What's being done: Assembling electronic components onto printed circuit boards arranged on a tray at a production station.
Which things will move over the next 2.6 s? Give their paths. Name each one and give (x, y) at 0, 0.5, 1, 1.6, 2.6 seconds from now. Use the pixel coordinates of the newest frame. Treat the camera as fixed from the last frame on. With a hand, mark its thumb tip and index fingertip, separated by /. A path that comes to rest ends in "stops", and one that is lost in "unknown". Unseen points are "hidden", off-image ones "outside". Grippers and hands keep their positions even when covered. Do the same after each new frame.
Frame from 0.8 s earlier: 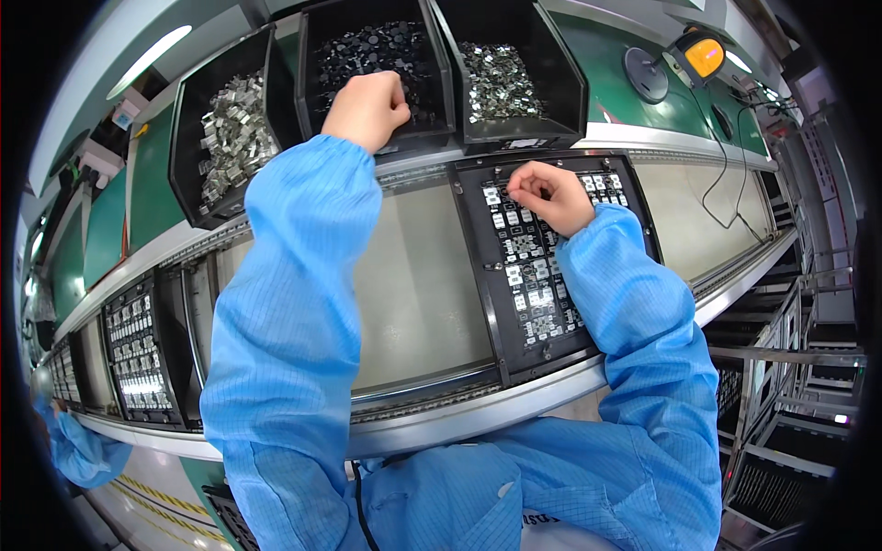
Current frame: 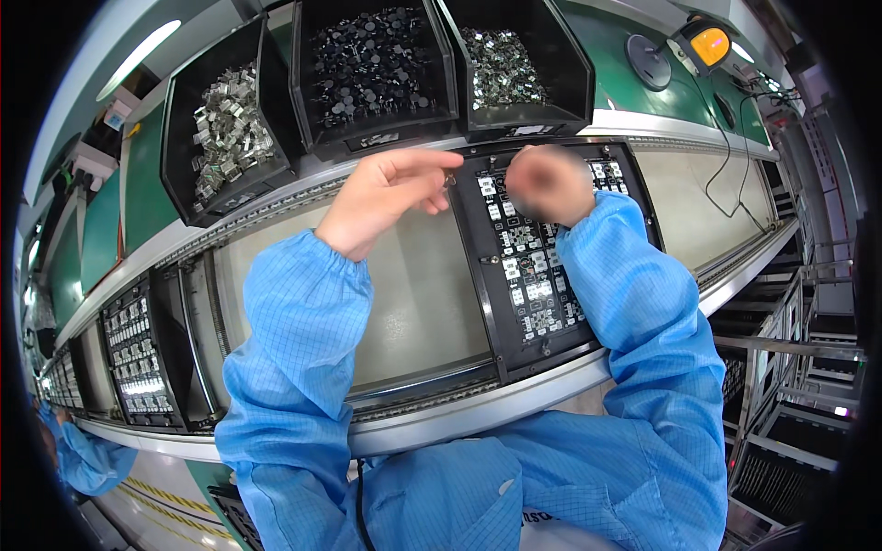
small black electronic component: (451, 180) (443, 181) (468, 183) hidden hidden
left hand: (441, 186)/(458, 169) (428, 180)/(436, 173) (462, 196)/(473, 172) (467, 179)/(500, 162) (464, 185)/(500, 180)
right hand: (513, 187)/(517, 182) (503, 192)/(506, 184) (529, 98)/(519, 76) (491, 104)/(479, 92) (500, 100)/(489, 94)

